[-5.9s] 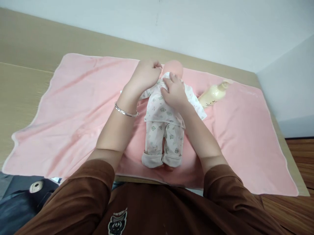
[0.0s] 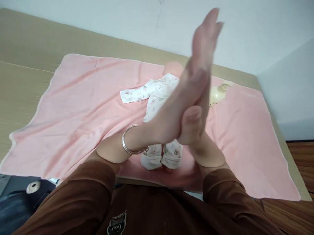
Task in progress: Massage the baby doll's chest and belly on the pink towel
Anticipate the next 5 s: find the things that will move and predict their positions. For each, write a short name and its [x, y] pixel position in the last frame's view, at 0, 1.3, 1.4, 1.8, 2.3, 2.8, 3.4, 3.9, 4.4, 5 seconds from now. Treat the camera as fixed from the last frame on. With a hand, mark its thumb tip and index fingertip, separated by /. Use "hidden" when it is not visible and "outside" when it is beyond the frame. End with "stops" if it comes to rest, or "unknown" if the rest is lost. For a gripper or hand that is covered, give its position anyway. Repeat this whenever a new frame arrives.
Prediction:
baby doll in white printed pajamas: [158, 104] [167, 114] stops
right hand: [204, 98]/[188, 26] [175, 85]/[166, 81] [175, 85]/[167, 81] [163, 93]/[161, 82] [169, 89]/[178, 80] [170, 88]/[177, 80] [174, 82]/[181, 80] [172, 84]/[180, 85] [175, 82]/[177, 87] [174, 83]/[175, 84]

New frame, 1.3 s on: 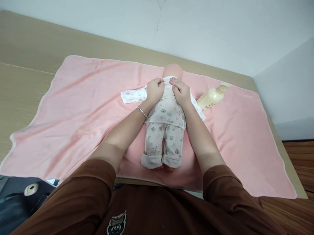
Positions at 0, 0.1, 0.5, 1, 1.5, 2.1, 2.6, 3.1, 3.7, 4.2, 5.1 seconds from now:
left hand: [160, 84]/[166, 84] [161, 84]/[166, 84] [160, 81]/[165, 84] [159, 84]/[165, 84] [159, 84]/[165, 83] [163, 83]/[164, 88] [165, 88]/[165, 92] [167, 95]/[168, 96] [168, 89]/[168, 91] [166, 85]/[166, 91] [165, 87]/[166, 93]
right hand: [174, 87]/[166, 83] [175, 87]/[166, 83] [163, 94]/[161, 84] [169, 90]/[177, 82] [169, 89]/[177, 81] [173, 83]/[180, 81] [172, 86]/[179, 87] [175, 84]/[177, 88] [174, 85]/[175, 86] [170, 92]/[175, 86] [172, 86]/[177, 88]

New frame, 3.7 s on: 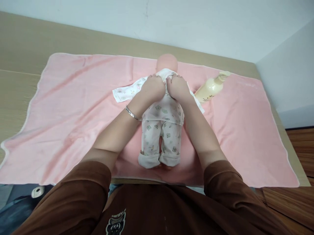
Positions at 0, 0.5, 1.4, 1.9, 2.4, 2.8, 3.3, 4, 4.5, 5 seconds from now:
left hand: [163, 83]/[163, 85] [160, 78]/[161, 85] [159, 81]/[160, 87] [160, 77]/[159, 79] [160, 77]/[158, 80] [161, 76]/[159, 79] [160, 76]/[159, 78] [162, 78]/[162, 79] [163, 85]/[167, 86] [160, 78]/[160, 79]
right hand: [169, 78]/[170, 78] [165, 86]/[170, 79] [167, 79]/[173, 81] [168, 77]/[173, 81] [169, 77]/[173, 81] [169, 76]/[173, 80] [169, 75]/[174, 79] [167, 85]/[167, 84] [168, 79]/[172, 80] [167, 91]/[167, 85]

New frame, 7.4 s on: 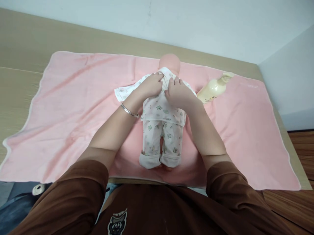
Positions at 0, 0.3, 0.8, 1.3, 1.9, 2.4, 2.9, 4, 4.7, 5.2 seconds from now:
left hand: [160, 82]/[165, 82] [161, 77]/[164, 79] [161, 77]/[162, 80] [163, 73]/[161, 78] [164, 84]/[166, 83] [162, 82]/[163, 86] [167, 85]/[167, 85] [165, 83]/[167, 79] [162, 85]/[166, 84] [163, 86]/[166, 79]
right hand: [167, 91]/[169, 79] [172, 82]/[171, 83] [173, 80]/[175, 80] [174, 80]/[176, 80] [173, 80]/[177, 79] [169, 85]/[168, 88] [172, 80]/[176, 77] [169, 83]/[174, 76] [169, 83]/[174, 73] [169, 85]/[172, 73]

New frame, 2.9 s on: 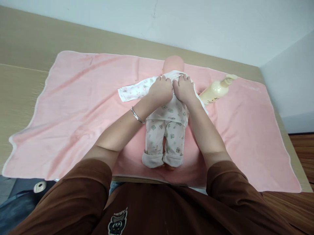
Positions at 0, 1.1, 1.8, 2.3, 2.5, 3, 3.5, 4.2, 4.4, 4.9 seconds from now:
left hand: [170, 86]/[170, 86] [168, 84]/[170, 80] [165, 86]/[169, 85] [167, 87]/[170, 80] [167, 88]/[171, 83] [168, 82]/[167, 81] [165, 82]/[168, 86] [166, 79]/[165, 82] [166, 78]/[164, 81] [162, 75]/[160, 78]
right hand: [175, 81]/[178, 78] [172, 84]/[177, 77] [172, 83]/[177, 74] [172, 86]/[175, 74] [174, 84]/[177, 73] [174, 83]/[173, 82] [171, 89]/[173, 82] [174, 80]/[178, 81] [173, 79]/[178, 81] [174, 78]/[179, 78]

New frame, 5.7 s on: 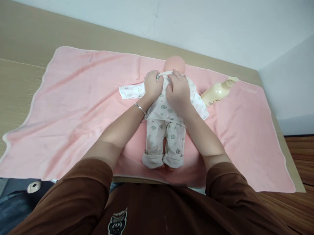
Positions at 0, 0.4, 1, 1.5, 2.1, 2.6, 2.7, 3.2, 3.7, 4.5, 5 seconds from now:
left hand: [160, 74]/[162, 79] [160, 75]/[162, 79] [121, 74]/[105, 69] [121, 69]/[103, 67] [97, 70]/[96, 70] [64, 89]/[45, 86] [63, 86]/[46, 84] [63, 85]/[49, 80] [128, 91]/[126, 82] [142, 117]/[136, 104] [142, 120]/[136, 108]
right hand: [170, 86]/[165, 78] [170, 83]/[164, 74] [165, 89]/[161, 82] [166, 89]/[162, 82] [166, 90]/[162, 81] [165, 90]/[162, 81] [165, 91]/[162, 81] [165, 90]/[161, 81] [165, 89]/[161, 80] [165, 91]/[162, 82] [164, 95]/[162, 86]

